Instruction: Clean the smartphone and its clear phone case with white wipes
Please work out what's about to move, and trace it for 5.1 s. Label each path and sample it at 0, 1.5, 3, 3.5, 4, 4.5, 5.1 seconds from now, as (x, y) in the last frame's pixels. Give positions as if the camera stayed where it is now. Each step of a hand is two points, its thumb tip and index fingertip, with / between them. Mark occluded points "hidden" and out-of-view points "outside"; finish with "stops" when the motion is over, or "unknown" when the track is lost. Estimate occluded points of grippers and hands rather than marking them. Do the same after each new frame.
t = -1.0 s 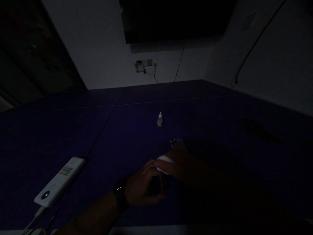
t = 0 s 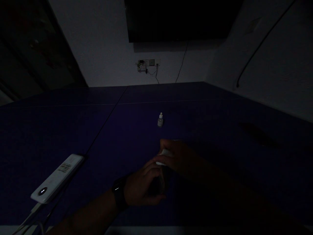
clear phone case with printed insert: (159, 181) (157, 175) (160, 174) (156, 175) (158, 184) (155, 179) (154, 184)
white wipe: (164, 157) (168, 178) (174, 178) (170, 197) (161, 170) (166, 193) (157, 167)
left hand: (165, 201)/(167, 178) (165, 199)/(168, 177) (160, 187)/(171, 180) (166, 212)/(154, 151) (163, 218)/(151, 150) (162, 219)/(150, 148) (161, 222)/(147, 149)
right hand: (154, 160)/(162, 161) (159, 179)/(162, 175) (165, 174)/(168, 180) (162, 192)/(167, 197) (153, 165)/(155, 173) (157, 190)/(158, 190) (148, 164)/(150, 172)

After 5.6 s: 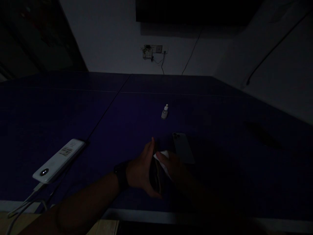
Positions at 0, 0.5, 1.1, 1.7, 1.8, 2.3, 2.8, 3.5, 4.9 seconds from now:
white wipe: (162, 161) (163, 160) (163, 146) (162, 155) (163, 149) (164, 165) (167, 187) hidden (161, 177)
left hand: (159, 208)/(153, 139) (158, 209)/(153, 139) (160, 209)/(156, 140) stops
right hand: (155, 154)/(155, 161) (155, 152)/(155, 158) (155, 140)/(155, 147) (154, 151)/(155, 156) (154, 143)/(155, 149) (155, 167)/(157, 164) (162, 182)/(163, 181) unknown

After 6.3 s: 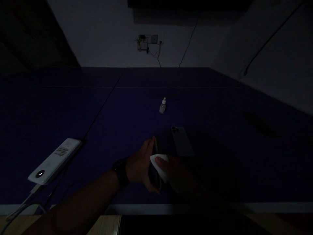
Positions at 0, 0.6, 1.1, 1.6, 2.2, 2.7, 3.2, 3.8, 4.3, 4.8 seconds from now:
clear phone case with printed insert: (156, 166) (156, 169) (155, 162) (155, 162) (155, 158) (156, 166) (157, 156) (160, 159) (163, 165) (163, 162)
white wipe: (160, 165) (158, 146) (160, 184) (158, 184) (157, 174) (159, 141) (161, 171) (167, 176) (165, 144) (176, 169)
left hand: (158, 199)/(156, 137) (158, 197)/(159, 138) (158, 196)/(156, 136) (157, 198)/(155, 137) (160, 185)/(154, 135) (161, 194)/(161, 137) (160, 202)/(151, 134) (168, 194)/(157, 137) (172, 191)/(167, 141) (171, 188)/(166, 142)
right hand: (153, 158)/(151, 165) (152, 139)/(149, 146) (155, 175)/(152, 185) (154, 180)/(154, 176) (153, 168)/(151, 175) (152, 133)/(152, 144) (156, 165)/(154, 167) (163, 174)/(160, 166) (160, 135)/(159, 147) (170, 158)/(164, 159)

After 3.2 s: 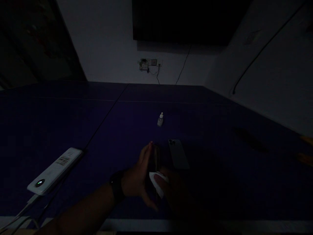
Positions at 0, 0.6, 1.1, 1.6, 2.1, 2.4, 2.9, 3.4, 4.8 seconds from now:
clear phone case with printed insert: (155, 166) (157, 170) (160, 176) (160, 173) (158, 175) (160, 175) (160, 172) (161, 175) (157, 176)
white wipe: (157, 182) (163, 188) (161, 155) (171, 180) (167, 172) (169, 172) (171, 183) (162, 155) (164, 203)
left hand: (156, 216)/(149, 145) (164, 207)/(154, 148) (168, 204)/(163, 152) (167, 201)/(163, 154) (168, 202)/(163, 154) (167, 201)/(164, 154) (167, 202)/(162, 154) (167, 203)/(164, 156) (159, 220)/(151, 148)
right hand: (153, 176)/(151, 179) (159, 184)/(157, 177) (157, 146)/(156, 158) (165, 168)/(161, 169) (160, 161)/(157, 167) (162, 163)/(160, 168) (164, 169)/(162, 168) (157, 148)/(156, 159) (158, 195)/(156, 189)

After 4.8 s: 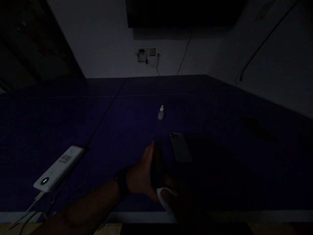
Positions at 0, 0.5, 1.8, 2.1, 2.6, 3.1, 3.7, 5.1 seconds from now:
clear phone case with printed insert: (158, 171) (161, 180) (163, 179) (161, 174) (162, 181) (161, 175) (159, 170) (162, 171)
white wipe: (166, 197) (160, 161) (162, 153) (168, 192) (164, 156) (170, 195) (164, 161) (172, 166)
left hand: (162, 213)/(152, 143) (166, 213)/(152, 144) (168, 212)/(156, 144) (166, 214)/(157, 145) (166, 218)/(160, 147) (166, 219)/(159, 146) (163, 211)/(152, 143) (154, 178)/(157, 144)
right hand: (160, 190)/(158, 183) (154, 148)/(152, 159) (156, 143)/(155, 154) (162, 177)/(157, 185) (159, 147)/(158, 158) (164, 182)/(161, 187) (160, 153)/(156, 160) (169, 162)/(169, 161)

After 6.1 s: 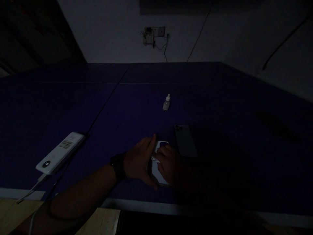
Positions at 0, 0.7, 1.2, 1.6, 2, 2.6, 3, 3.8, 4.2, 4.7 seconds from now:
clear phone case with printed insert: (161, 164) (161, 162) (161, 164) (162, 165) (162, 166) (161, 165) (161, 165) (156, 149) (159, 165) (152, 160)
white wipe: (156, 158) (157, 174) hidden hidden hidden (162, 142) (163, 143) (184, 136) (177, 165) (170, 168)
left hand: (158, 195)/(158, 135) (159, 193)/(159, 135) (159, 193)/(162, 140) (159, 193)/(160, 140) (158, 194)/(160, 141) (157, 197)/(161, 140) (158, 198)/(159, 136) (159, 168)/(156, 129) (155, 182)/(167, 148) (138, 169)/(145, 146)
right hand: (157, 163)/(153, 161) (155, 169)/(152, 173) (168, 178)/(170, 182) (169, 153)/(169, 156) (169, 162)/(168, 164) (164, 140)/(161, 143) (167, 144)/(160, 143) (181, 134)/(181, 130) (180, 164)/(173, 161) (176, 171)/(169, 171)

